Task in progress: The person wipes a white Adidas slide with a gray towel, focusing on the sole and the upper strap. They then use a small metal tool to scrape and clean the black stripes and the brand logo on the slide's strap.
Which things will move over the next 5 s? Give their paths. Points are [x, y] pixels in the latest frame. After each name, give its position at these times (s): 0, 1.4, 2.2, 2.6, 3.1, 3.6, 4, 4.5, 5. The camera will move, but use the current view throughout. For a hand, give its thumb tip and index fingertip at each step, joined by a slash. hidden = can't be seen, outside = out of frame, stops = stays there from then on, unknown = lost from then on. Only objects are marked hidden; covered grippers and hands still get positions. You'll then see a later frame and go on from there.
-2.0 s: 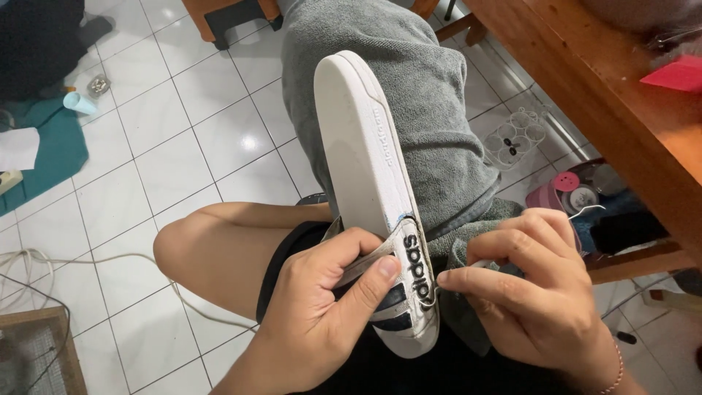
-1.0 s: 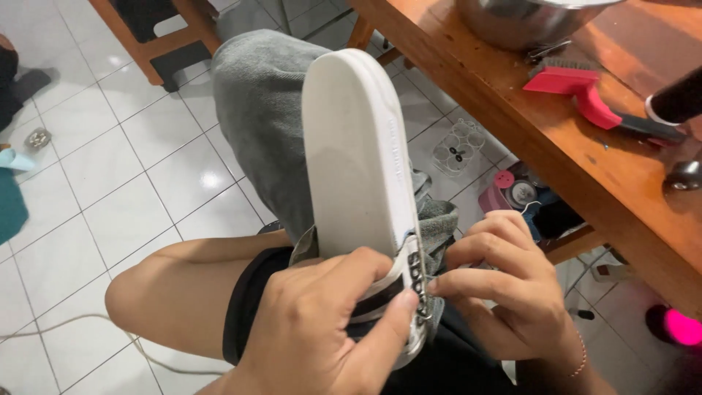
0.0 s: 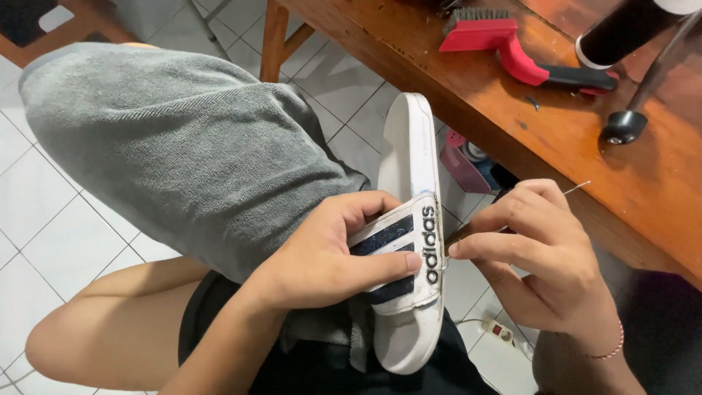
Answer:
white Adidas slide: [410, 234] [395, 233] [400, 236] stops
thin metal scraping tool: [566, 192] [560, 173] [565, 171] [568, 172] [559, 173] stops
left hand: [419, 263]/[414, 241] [401, 245]/[398, 226] stops
right hand: [477, 243]/[456, 251] [459, 223]/[438, 233] [459, 228]/[441, 242] [458, 222]/[440, 234] [451, 227]/[435, 239] [446, 231]/[433, 244] [449, 225]/[435, 238] stops

